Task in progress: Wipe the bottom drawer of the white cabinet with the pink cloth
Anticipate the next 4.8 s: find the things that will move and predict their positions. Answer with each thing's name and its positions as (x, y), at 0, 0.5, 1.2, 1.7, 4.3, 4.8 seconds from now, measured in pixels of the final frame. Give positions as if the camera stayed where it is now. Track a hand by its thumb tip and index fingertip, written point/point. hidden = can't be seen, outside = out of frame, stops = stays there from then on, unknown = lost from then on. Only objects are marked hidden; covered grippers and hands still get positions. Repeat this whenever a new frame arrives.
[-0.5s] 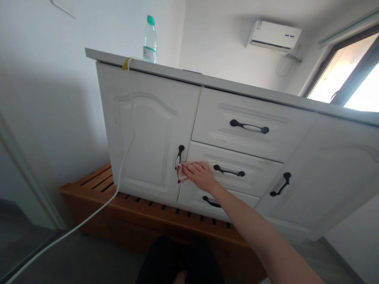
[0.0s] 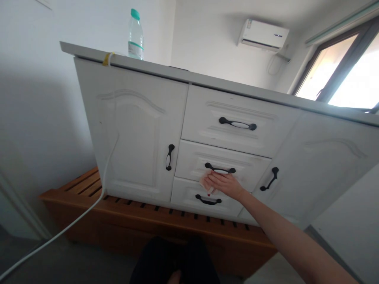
pink cloth: (208, 183) (235, 190) hidden hidden (185, 187) (205, 196)
white drawer with black handle: (208, 200) (208, 200) (209, 199) (211, 238) hidden hidden
right hand: (216, 182)/(205, 179) (244, 191)/(233, 185) unknown

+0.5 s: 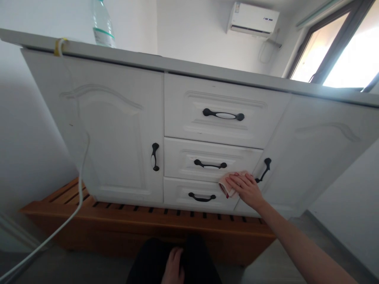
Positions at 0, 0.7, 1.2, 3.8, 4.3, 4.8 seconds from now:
pink cloth: (229, 185) hidden hidden (178, 186) (199, 193) (220, 200)
white drawer with black handle: (202, 196) (203, 196) (205, 237) hidden hidden (204, 266)
left hand: (178, 268)/(184, 249) (208, 212)/(210, 198) (210, 252)/(215, 245) unknown

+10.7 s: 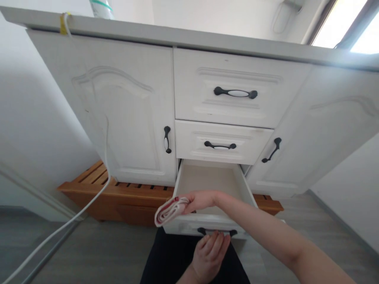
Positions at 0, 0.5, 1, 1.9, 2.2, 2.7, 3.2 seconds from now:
pink cloth: (171, 211) (279, 230) (253, 258) (251, 190) (240, 173) (183, 167) (188, 174)
white drawer with black handle: (217, 230) (217, 229) (216, 218) (212, 175) stops
left hand: (219, 247)/(228, 239) (220, 247)/(227, 238) (218, 232)/(226, 223) (207, 191)/(216, 179) (194, 242)/(198, 219) (197, 243)/(199, 236) (197, 240)/(198, 233)
right hand: (181, 219)/(176, 215) (278, 229)/(279, 238) (261, 261)/(253, 246) (258, 197)/(251, 185) (245, 174)/(240, 165) (188, 170)/(181, 161) (190, 173)/(185, 171)

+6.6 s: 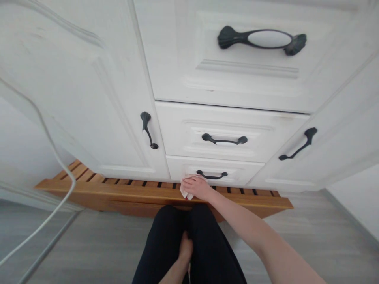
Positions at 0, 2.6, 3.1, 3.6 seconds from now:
pink cloth: (187, 189) (206, 179) (245, 203) (272, 269)
right hand: (191, 189)/(185, 188) (215, 176)/(211, 177) (251, 212)/(241, 202) (290, 264)/(261, 256)

